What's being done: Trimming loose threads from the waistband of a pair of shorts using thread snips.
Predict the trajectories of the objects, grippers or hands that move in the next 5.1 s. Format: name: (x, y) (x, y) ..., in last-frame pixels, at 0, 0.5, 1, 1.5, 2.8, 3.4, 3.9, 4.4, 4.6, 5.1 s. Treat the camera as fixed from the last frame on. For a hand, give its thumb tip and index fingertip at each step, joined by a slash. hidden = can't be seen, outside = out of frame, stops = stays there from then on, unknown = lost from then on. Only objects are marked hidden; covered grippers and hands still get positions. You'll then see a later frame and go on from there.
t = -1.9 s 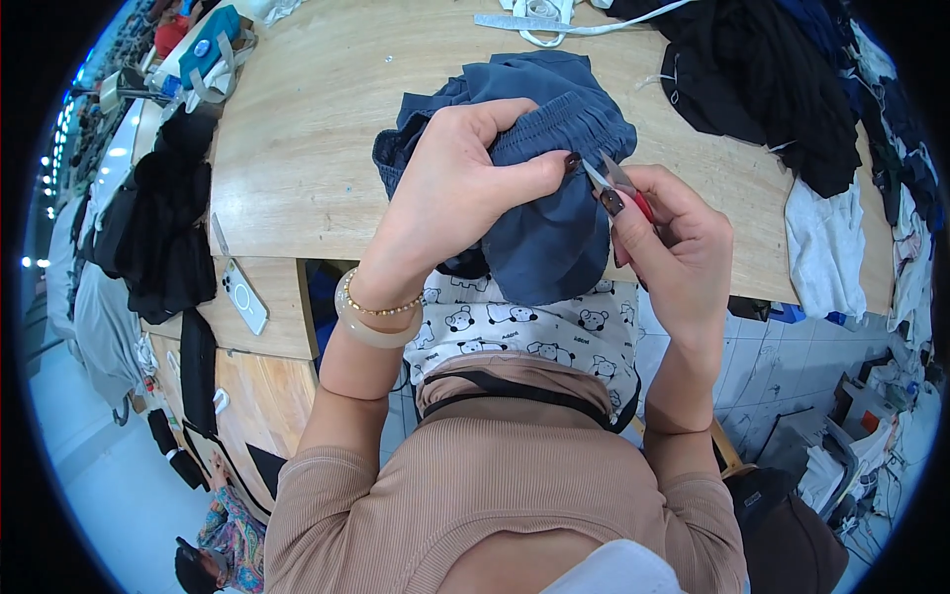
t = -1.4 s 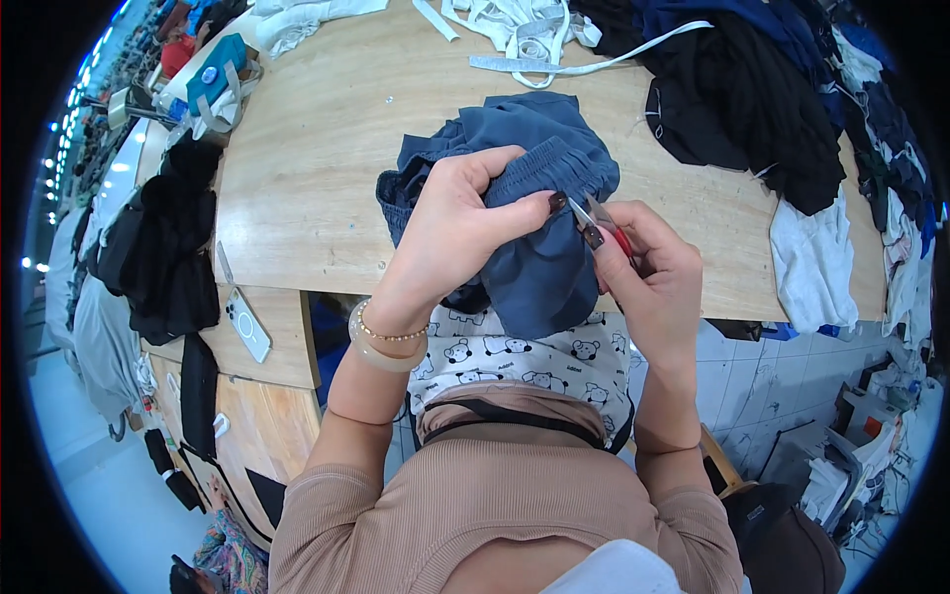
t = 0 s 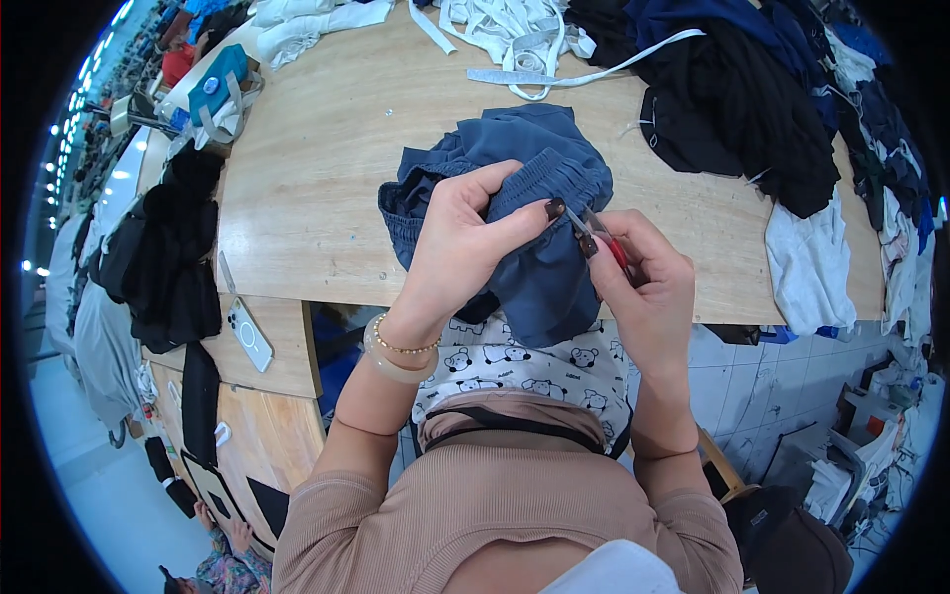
blue shorts: (520, 196) (522, 194) (523, 195) (519, 197) (508, 206) (518, 231) stops
red-handled thread snips: (606, 244) (608, 242) (594, 245) (589, 244) (582, 374) (700, 270) (634, 267) (613, 264) (611, 268) (604, 267)
left hand: (546, 213)/(559, 191) (554, 207)/(564, 192) (553, 206)/(563, 191) (547, 206)/(557, 186) (529, 269)/(518, 232) (517, 302)/(540, 285) (519, 313)/(542, 300) stops
right hand: (591, 248)/(589, 239) (594, 246)/(593, 236) (601, 218)/(615, 226) (590, 214)/(609, 223) (527, 341)/(543, 339) (669, 265)/(644, 237) (622, 193)/(638, 222) (585, 197)/(609, 221) (590, 197)/(618, 224) (583, 205)/(614, 234)

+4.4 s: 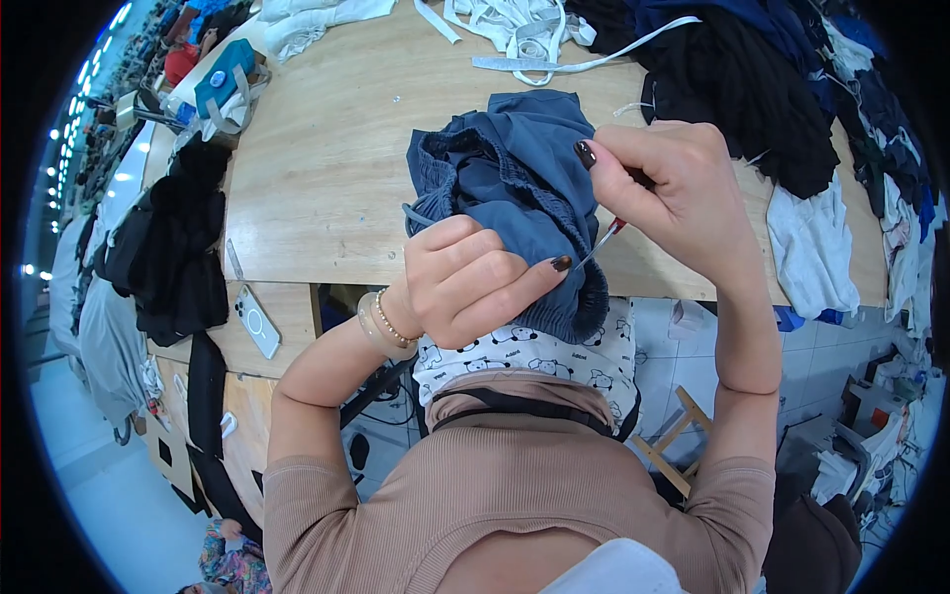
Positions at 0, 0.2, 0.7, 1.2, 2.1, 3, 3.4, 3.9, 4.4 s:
blue shorts: (520, 205) (519, 204) (522, 202) (518, 201) (548, 208) (553, 202) (551, 199) (543, 196) (525, 196)
red-handled thread snips: (617, 224) (615, 229) (609, 231) (616, 228) (685, 140) (694, 123) (691, 122) (662, 107) (587, 229)
left hand: (529, 281)/(547, 264) (529, 280)/(547, 266) (523, 283)/(551, 267) (522, 280)/(549, 259) (495, 203)/(510, 191) (513, 182)/(526, 173) (515, 176)/(527, 171) (514, 165)/(524, 162) (528, 166)/(534, 167)
right hand: (588, 161)/(611, 186) (593, 162)/(620, 188) (587, 172)/(617, 200) (594, 170)/(603, 178) (662, 160)/(648, 161) (671, 142)/(674, 140) (670, 133)/(658, 136) (664, 113)/(639, 117) (616, 200)/(568, 246)

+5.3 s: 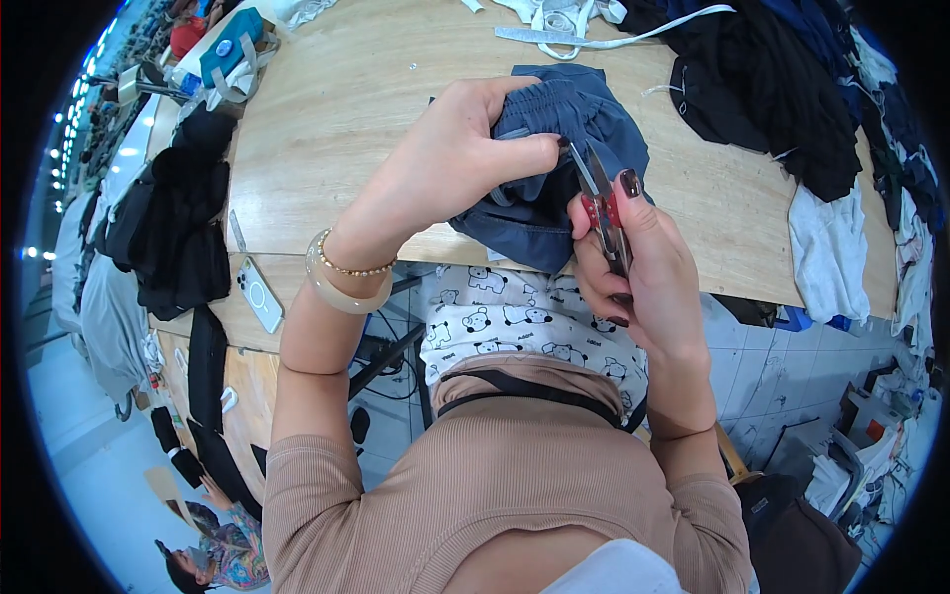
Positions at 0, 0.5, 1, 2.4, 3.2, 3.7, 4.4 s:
blue shorts: (552, 178) (551, 175) (551, 172) (570, 194) (569, 192) (575, 156) (568, 185)
red-handled thread snips: (603, 208) (599, 203) (594, 195) (628, 90) (696, 83) (653, 287) (724, 221)
left hand: (555, 152)/(570, 132) (558, 148)/(568, 137) (553, 143)/(572, 131) (559, 171)/(578, 156) (568, 174)/(578, 153) (553, 187)/(554, 141) (551, 240)/(555, 235)
right hand: (629, 178)/(581, 236) (628, 179)/(579, 229) (613, 170)/(580, 221) (599, 111)/(580, 105) (651, 95)/(644, 91) (595, 279)/(611, 265) (743, 213)/(700, 211)

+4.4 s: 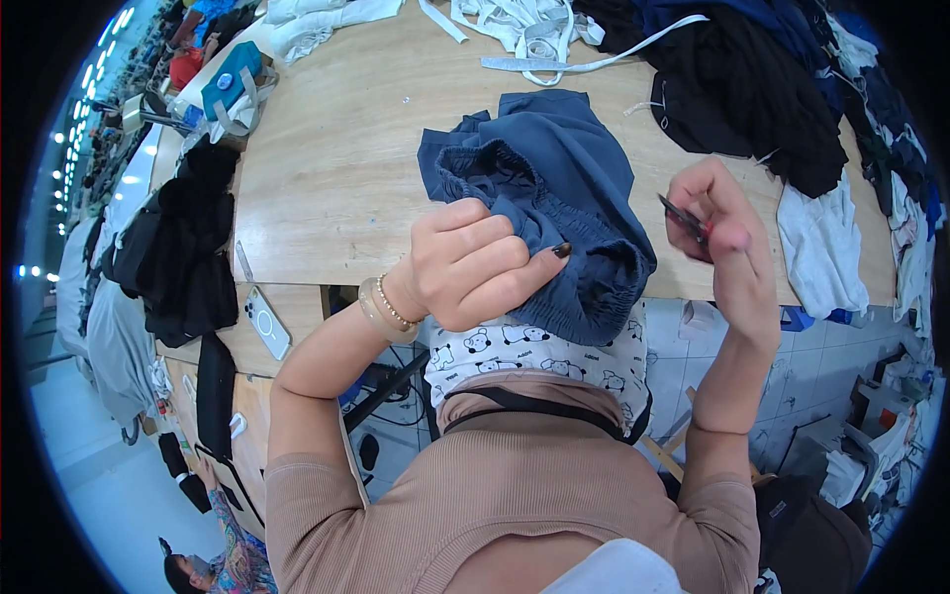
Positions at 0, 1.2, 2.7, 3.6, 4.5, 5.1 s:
red-handled thread snips: (695, 227) (634, 210) (615, 223) (597, 248) (627, 216) (621, 212)
right hand: (709, 218)/(673, 221) (623, 207)/(645, 207) (597, 207)/(633, 210) (594, 224)/(606, 232) (606, 209)/(637, 216) (601, 203)/(637, 205)

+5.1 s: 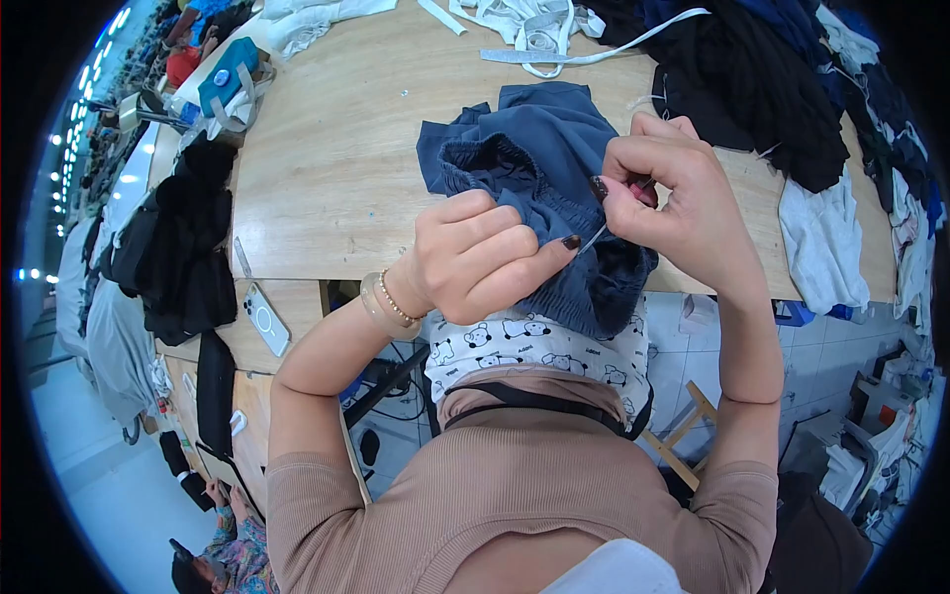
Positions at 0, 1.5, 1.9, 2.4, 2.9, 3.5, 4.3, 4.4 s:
blue shorts: (543, 200) (542, 197) (552, 178) (518, 177) (610, 210) (642, 169) (557, 169) (555, 170)
red-handled thread snips: (626, 205) (592, 232) (627, 216) (614, 218) (735, 185) (703, 159) (619, 212) (617, 213)
left hand: (543, 253)/(552, 246) (536, 255)/(552, 243) (512, 215)/(532, 187) (525, 207)/(522, 181) (632, 229)/(636, 194) (657, 196)/(657, 171) (553, 199)/(559, 181) (552, 199)/(556, 181)
right hand: (606, 195)/(642, 197) (607, 207)/(605, 210) (577, 239)/(572, 216) (555, 206)/(568, 196) (679, 162)/(656, 181) (666, 146)/(665, 169) (623, 224)/(624, 212) (622, 225)/(622, 212)

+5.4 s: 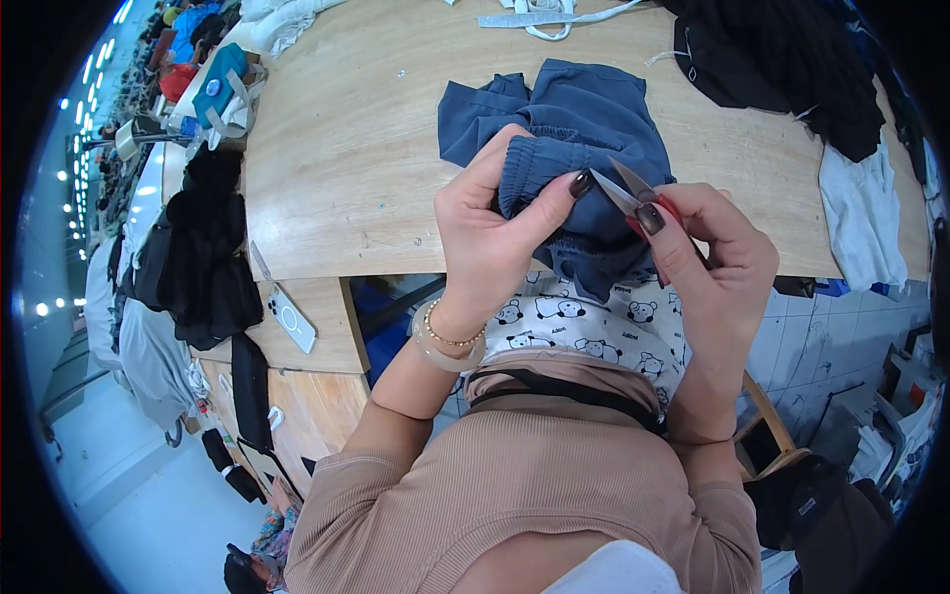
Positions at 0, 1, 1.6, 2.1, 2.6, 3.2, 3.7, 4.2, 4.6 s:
red-handled thread snips: (647, 208) (674, 149) (670, 205) (664, 201) (657, 190) (663, 202) (654, 197) (656, 198) (659, 190)
left hand: (574, 188)/(568, 174) (600, 200)/(601, 167) (582, 196)/(587, 174) (578, 196)/(583, 174) (590, 195)/(587, 180) (582, 191)/(583, 176) (585, 187)/(582, 173) (580, 190)/(582, 171) (593, 194)/(594, 175)
right hand: (649, 218)/(646, 207) (638, 160)/(634, 146) (665, 214)/(666, 207) (658, 212)/(659, 205) (658, 204)/(643, 185) (659, 214)/(662, 200) (651, 208)/(645, 197) (649, 205)/(649, 198) (662, 199)/(648, 179)

